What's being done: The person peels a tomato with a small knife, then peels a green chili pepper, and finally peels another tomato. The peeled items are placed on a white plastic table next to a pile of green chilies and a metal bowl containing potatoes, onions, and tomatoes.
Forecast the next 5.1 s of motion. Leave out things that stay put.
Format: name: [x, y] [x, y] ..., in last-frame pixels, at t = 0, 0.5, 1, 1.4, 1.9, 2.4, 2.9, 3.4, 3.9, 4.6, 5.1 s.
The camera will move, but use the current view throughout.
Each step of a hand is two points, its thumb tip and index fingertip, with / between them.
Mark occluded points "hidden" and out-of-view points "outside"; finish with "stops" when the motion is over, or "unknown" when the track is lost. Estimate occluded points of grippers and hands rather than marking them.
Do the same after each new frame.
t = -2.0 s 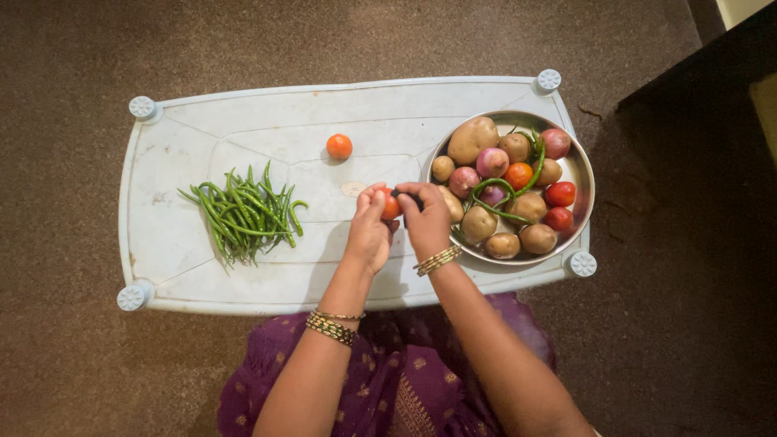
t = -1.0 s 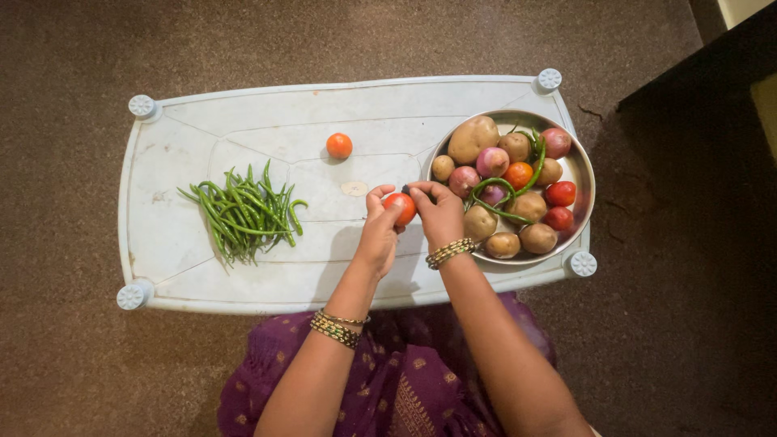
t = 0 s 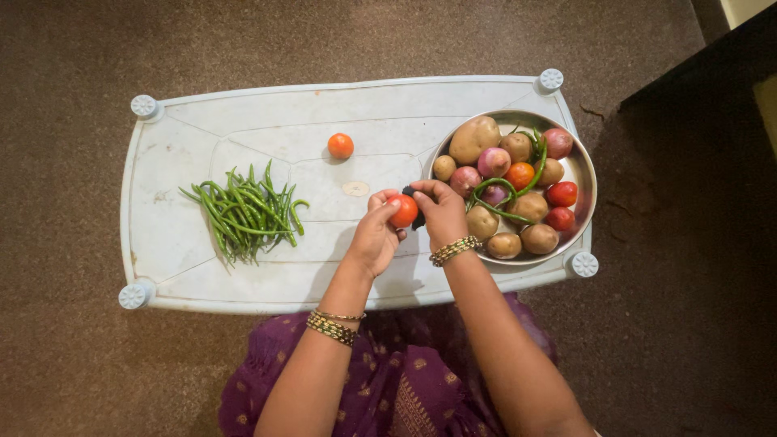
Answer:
red tomato: [402, 211] [375, 196] [391, 205] [394, 205] [374, 198] [391, 201] [378, 190] [381, 198] [377, 201] [381, 206] [396, 206]
small black cloth: [414, 206] [380, 202] [397, 193] [401, 193] [388, 208] [407, 203] [383, 197] [397, 211] [402, 215] [412, 205] [417, 196]
left hand: [392, 201]/[394, 195] [358, 190]/[369, 183] [373, 189]/[389, 189] [387, 195]/[389, 189] [359, 187]/[365, 181] [378, 189]/[387, 183] [362, 186]/[376, 181] [367, 186]/[369, 184] [361, 189]/[365, 184] [371, 197]/[370, 187] [383, 193]/[390, 185]
right hand: [416, 193]/[412, 186] [380, 216]/[376, 209] [405, 196]/[399, 188] [408, 194]/[407, 187] [395, 208]/[395, 199] [409, 195]/[407, 186] [384, 210]/[378, 204] [395, 201]/[397, 192] [405, 207]/[403, 193] [413, 198]/[416, 180] [419, 194]/[415, 183]

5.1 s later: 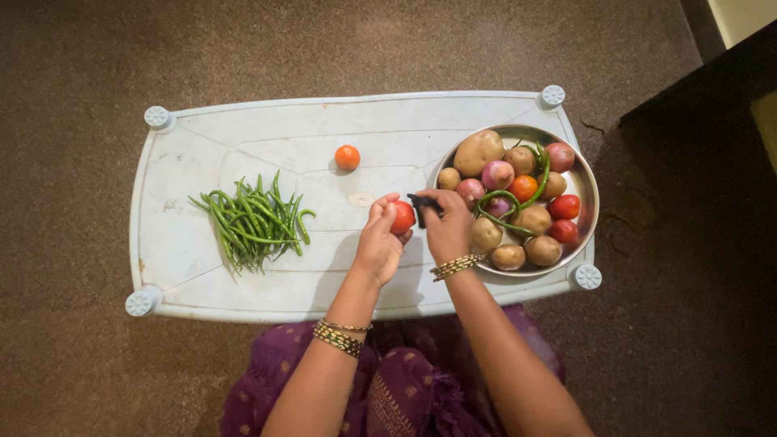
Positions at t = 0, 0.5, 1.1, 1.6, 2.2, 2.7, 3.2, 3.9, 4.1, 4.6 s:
red tomato: [401, 217] [382, 205] [397, 216] [382, 208] [402, 220] [383, 206] [383, 203] [406, 219] [393, 214] [385, 210]
small black cloth: [421, 208] [383, 217] [414, 213] [393, 222] [416, 210] [387, 215] [390, 211] [414, 213] [405, 213] [401, 213]
left hand: [388, 205]/[395, 196] [359, 197]/[378, 192] [392, 207]/[393, 199] [367, 201]/[377, 193] [392, 209]/[395, 205] [366, 198]/[376, 193] [370, 200]/[383, 198] [396, 205]/[395, 205] [378, 201]/[388, 198] [368, 199]/[380, 194]
right hand: [424, 205]/[420, 195] [381, 234]/[380, 227] [415, 212]/[415, 200] [396, 225]/[393, 215] [418, 210]/[417, 199] [384, 231]/[380, 224] [392, 224]/[386, 216] [417, 205]/[409, 201] [411, 207]/[408, 202] [406, 216]/[406, 212]

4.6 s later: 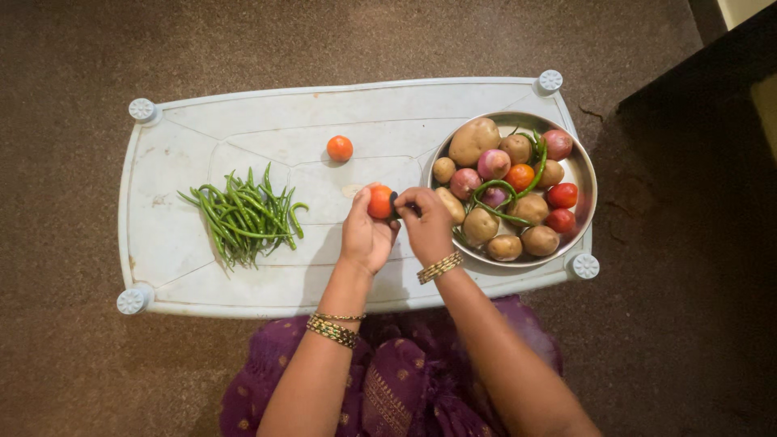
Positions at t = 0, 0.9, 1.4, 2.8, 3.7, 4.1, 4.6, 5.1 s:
red tomato: [380, 202] [375, 196] [395, 211] [381, 196] [382, 205] [377, 204] [371, 203] [329, 182]
small black cloth: [396, 205] [380, 205] [404, 203] [383, 206] [399, 213] [398, 221] [397, 231] [378, 241]
left hand: [363, 191]/[374, 186] [357, 192]/[370, 187] [385, 197]/[384, 196] [365, 193]/[376, 188] [364, 195]/[374, 187] [371, 197]/[398, 200] [387, 203]/[365, 186] [346, 187]/[318, 169]
right hand: [401, 207]/[401, 204] [378, 225]/[372, 216] [408, 198]/[404, 190] [387, 218]/[382, 209] [398, 208]/[399, 201] [391, 211]/[385, 203] [395, 215]/[392, 211] [379, 238]/[376, 235]

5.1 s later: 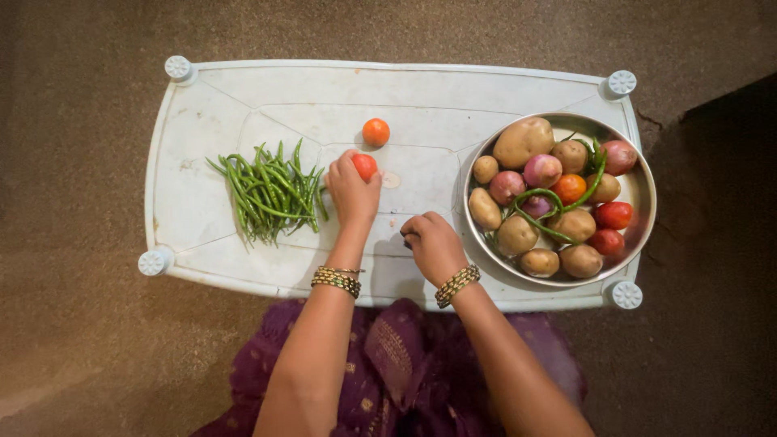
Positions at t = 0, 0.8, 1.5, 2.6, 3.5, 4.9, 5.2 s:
red tomato: [363, 168] [356, 141] [361, 154] stops
small black cloth: [408, 239] [407, 233] hidden hidden [637, 218] [445, 264] [440, 249]
long green chili: [592, 187] [592, 187] [581, 179] [653, 161] [695, 170] [432, 205] [425, 195]
slender green chili: [538, 226] [538, 226] [538, 226] [533, 225] [560, 248] [409, 215] [417, 202]
left hand: [380, 174]/[354, 152] [363, 149]/[338, 129] [481, 196]/[487, 184] [487, 191]/[485, 187] [541, 225]/[546, 207] [418, 239]/[414, 244] [425, 228]/[424, 230]
right hand: [409, 236]/[407, 232] [412, 236]/[405, 227] [573, 200]/[576, 185] [627, 179]/[634, 176] [673, 191]/[694, 191] [434, 235]/[436, 223] [430, 217]/[430, 210]

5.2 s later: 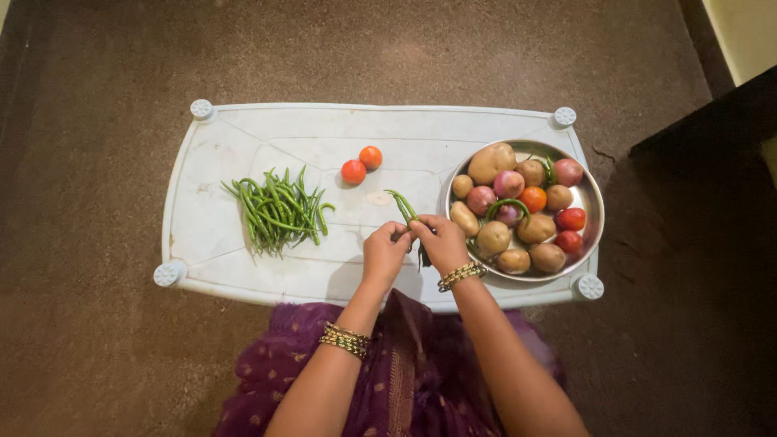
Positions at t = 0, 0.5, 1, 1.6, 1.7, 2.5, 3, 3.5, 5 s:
small black cloth: [425, 254] [425, 244] [413, 232] [438, 210] [448, 204] [423, 239] [438, 229] [436, 231] [409, 220]
long green chili: [409, 210] [405, 205] [400, 223] [423, 201] [432, 187] [413, 196] [432, 187] [432, 187] [409, 198]
slender green chili: [402, 211] [401, 205] [397, 223] [396, 215] [393, 209] [406, 197] [427, 189] [427, 190] [403, 199]
left hand: [411, 234]/[409, 236] [410, 226]/[404, 228] [385, 225]/[391, 211] [381, 226]/[379, 222] [380, 225]/[375, 221] [415, 237]/[407, 236] [442, 352]/[427, 350] [417, 317]/[410, 317] [401, 226]/[401, 231]
right hand: [414, 224]/[414, 220] [407, 219]/[405, 218] [400, 233]/[404, 228] [423, 210]/[432, 204] [429, 202]/[435, 200] [408, 214]/[414, 216] [425, 199]/[430, 203] [423, 201]/[428, 204] [399, 214]/[393, 210]

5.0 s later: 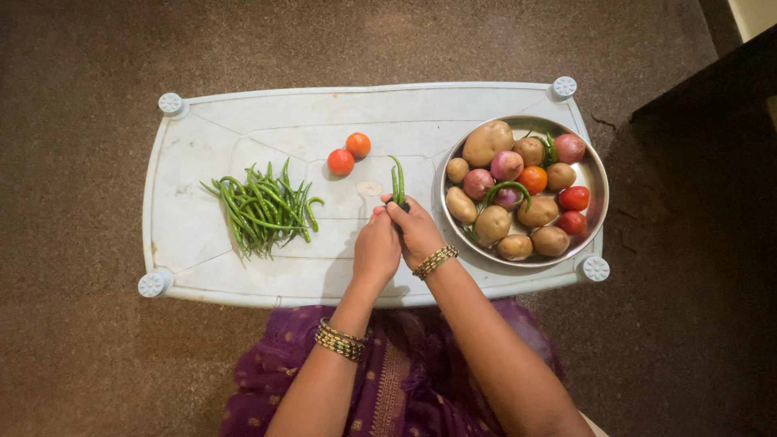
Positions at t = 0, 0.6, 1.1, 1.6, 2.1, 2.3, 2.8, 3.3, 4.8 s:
small black cloth: [402, 209] [411, 213] [421, 206] [449, 200] [390, 213] [402, 210] [431, 200] [459, 192] [455, 188]
long green chili: [401, 186] [416, 186] [425, 190] [441, 216] [386, 187] [392, 189] [418, 195] [437, 207] [431, 195]
slender green chili: [395, 187] [411, 188] [419, 204] [435, 223] [381, 187] [387, 190] [408, 201] [432, 213] [426, 201]
left hand: [394, 217]/[394, 222] [402, 225]/[401, 231] [413, 229]/[406, 236] [424, 245]/[417, 249] [391, 217]/[392, 220] [393, 221]/[392, 225] [419, 231]/[412, 236] [426, 238]/[416, 244] [421, 231]/[412, 233]
right hand: [391, 204]/[384, 199] [405, 196]/[400, 192] [418, 189]/[411, 186] [460, 173]/[451, 171] [397, 199]/[384, 197] [386, 211]/[378, 211] [414, 193]/[408, 188] [468, 169]/[458, 164] [467, 167]/[453, 168]

